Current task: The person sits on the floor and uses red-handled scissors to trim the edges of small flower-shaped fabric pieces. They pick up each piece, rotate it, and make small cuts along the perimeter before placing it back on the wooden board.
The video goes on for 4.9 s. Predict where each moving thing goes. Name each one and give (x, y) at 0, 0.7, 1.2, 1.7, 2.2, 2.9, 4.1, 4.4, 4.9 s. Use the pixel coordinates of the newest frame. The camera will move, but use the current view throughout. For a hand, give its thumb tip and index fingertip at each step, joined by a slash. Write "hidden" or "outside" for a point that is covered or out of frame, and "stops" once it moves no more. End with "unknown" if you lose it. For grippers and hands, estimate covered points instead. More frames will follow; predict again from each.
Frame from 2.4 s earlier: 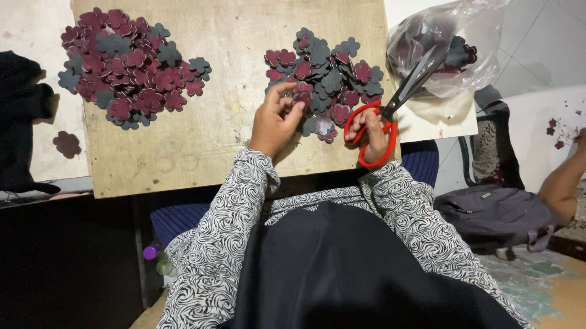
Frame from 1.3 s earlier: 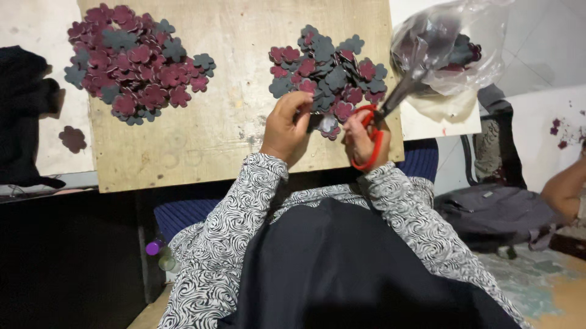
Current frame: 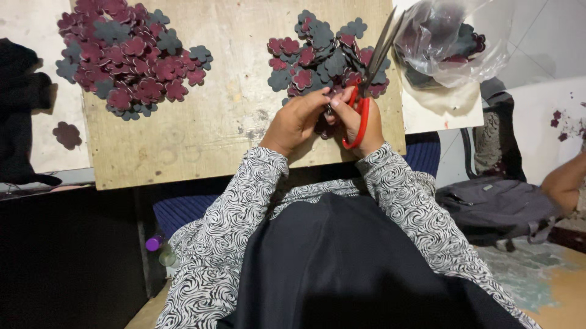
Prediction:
red-handled scissors: (363, 89) (390, 85) (384, 99) (403, 120) (388, 95) (375, 100) (341, 118) (338, 118) (336, 122)
maroon fabric flower piece: (327, 106) (321, 98) (310, 90) (336, 142) (330, 113) (301, 40) (327, 75) stops
maroon fabric flower piece: (333, 106) (346, 94) (345, 100) stops
left hand: (320, 115)/(327, 97) (315, 102)/(313, 94) (310, 93)/(307, 86) (333, 142)/(333, 135) (327, 111)/(326, 107) (299, 49)/(296, 35) (321, 85)/(295, 53) (321, 84)/(296, 55) (318, 86)/(294, 59)
right hand: (337, 100)/(343, 101) (360, 90)/(360, 95) (360, 106)/(354, 108) (394, 126)/(378, 118) (382, 97)/(365, 100) (359, 101)/(354, 103) (337, 158)/(310, 117) (332, 158)/(310, 123) (328, 155)/(312, 131)

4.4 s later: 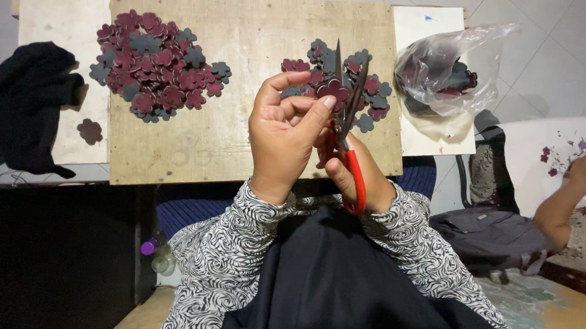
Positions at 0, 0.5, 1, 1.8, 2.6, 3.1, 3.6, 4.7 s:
red-handled scissors: (341, 133) (339, 138) (338, 136) (333, 141) (331, 143) (328, 141) (333, 147) (338, 147)
maroon fabric flower piece: (332, 94) (330, 95) (325, 95) (314, 100) (311, 102) (310, 104) (320, 118) (326, 127)
left hand: (327, 102)/(307, 75) (325, 104)/(305, 78) (322, 102)/(299, 76) (310, 103)/(289, 79) (308, 106)/(287, 80) (306, 106)/(292, 86) (318, 118)/(313, 113) (324, 124)/(320, 121)
right hand: (333, 168)/(314, 138) (329, 166)/(316, 146) (338, 162)/(321, 156) (338, 163)/(324, 167) (336, 173)/(318, 167) (338, 168)/(320, 167) (349, 180)/(308, 153) (346, 180)/(316, 165)

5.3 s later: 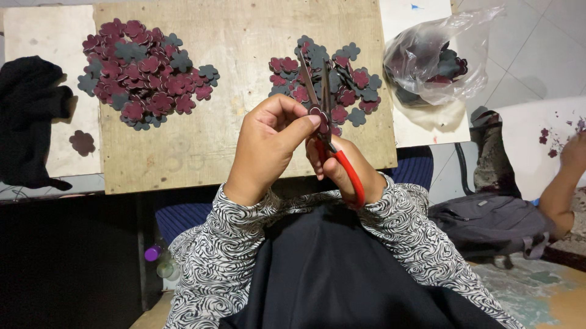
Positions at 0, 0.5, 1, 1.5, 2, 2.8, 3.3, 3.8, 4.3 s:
maroon fabric flower piece: (317, 120) (314, 119) (308, 120) (306, 117) (306, 116) (298, 108) (300, 110) (308, 112) (311, 110)
left hand: (313, 119)/(306, 118) (309, 117)/(305, 115) (304, 115)/(300, 115) (301, 113)/(301, 108) (302, 113)/(300, 110) (296, 111)/(293, 103) (298, 107)/(294, 105) (307, 110)/(297, 111) (309, 108)/(299, 110)
right hand: (333, 166)/(316, 163) (332, 165)/(317, 163) (330, 164)/(321, 166) (333, 168)/(313, 164) (328, 162)/(315, 163) (333, 149)/(316, 155) (324, 166)/(302, 158) (326, 163)/(304, 154) (324, 157)/(306, 158)

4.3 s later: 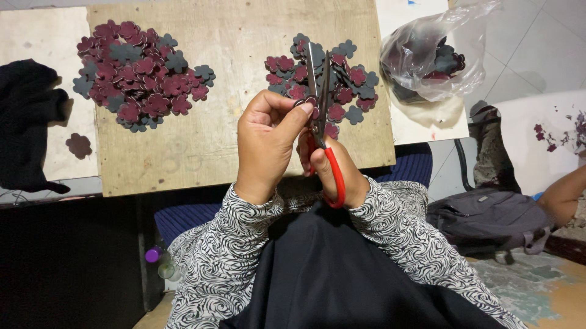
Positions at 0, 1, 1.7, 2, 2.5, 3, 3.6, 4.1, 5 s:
red-handled scissors: (319, 133) (316, 137) (314, 138) (314, 138) (314, 140) (313, 142) (314, 144) (314, 138) (325, 143)
maroon fabric flower piece: (308, 109) (289, 94) (291, 100) (292, 100) (289, 102) (286, 107) (293, 114) (295, 112) (315, 122)
left hand: (306, 106)/(296, 109) (289, 102)/(289, 87) (291, 106)/(270, 85) (292, 106)/(271, 89) (290, 108)/(266, 92) (285, 109)/(265, 95) (292, 115)/(283, 111) (293, 112)/(285, 109) (312, 123)/(308, 120)
right hand: (321, 156)/(304, 157) (316, 165)/(298, 152) (316, 169)/(299, 159) (316, 166)/(301, 159) (320, 165)/(311, 168) (323, 160)/(317, 174) (330, 170)/(307, 172) (328, 164)/(311, 170) (335, 173)/(309, 167)

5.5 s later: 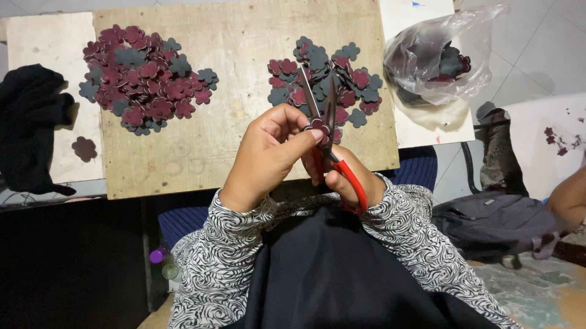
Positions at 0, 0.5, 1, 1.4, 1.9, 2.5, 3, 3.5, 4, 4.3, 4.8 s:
red-handled scissors: (327, 151) (326, 148) (326, 144) (326, 143) (326, 139) (318, 146) stops
maroon fabric flower piece: (317, 132) (317, 128) (316, 125) (309, 124) (296, 113) (290, 108) (289, 105) (297, 107) (296, 107) (295, 105) (291, 106)
left hand: (316, 132)/(308, 131) (316, 130)/(308, 131) (312, 126)/(305, 129) (306, 124)/(305, 119) (298, 116)/(296, 109) (290, 110)/(291, 103) (290, 112)/(286, 99) (295, 113)/(285, 102) (295, 112)/(280, 102) (294, 110)/(278, 98) (290, 112)/(270, 93)
right hand: (335, 180)/(306, 166) (335, 176)/(309, 166) (333, 174)/(317, 171) (329, 164)/(318, 167) (331, 164)/(307, 160) (323, 174)/(298, 158) (319, 174)/(298, 162) (319, 175)/(299, 164) (317, 171)/(303, 163) (318, 169)/(308, 167) (320, 168)/(317, 173)

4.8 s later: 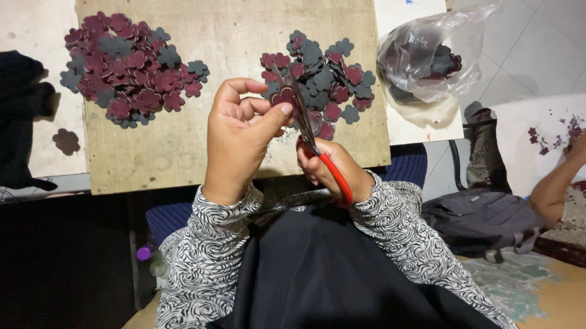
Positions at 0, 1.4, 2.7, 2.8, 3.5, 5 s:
red-handled scissors: (309, 139) (314, 144) (325, 138) (322, 141) (320, 137) (324, 143)
maroon fabric flower piece: (285, 101) (298, 109) (313, 112) (311, 115) (302, 102) (310, 102)
left hand: (284, 107)/(263, 87) (297, 115)/(276, 86) (307, 109)/(305, 106) (307, 113)/(305, 109) (302, 106)/(302, 95) (306, 112)/(287, 87)
right hand: (313, 164)/(309, 169) (317, 177)/(295, 156) (332, 175)/(304, 160) (327, 178)/(305, 162) (323, 168)/(298, 153) (326, 183)/(298, 149)

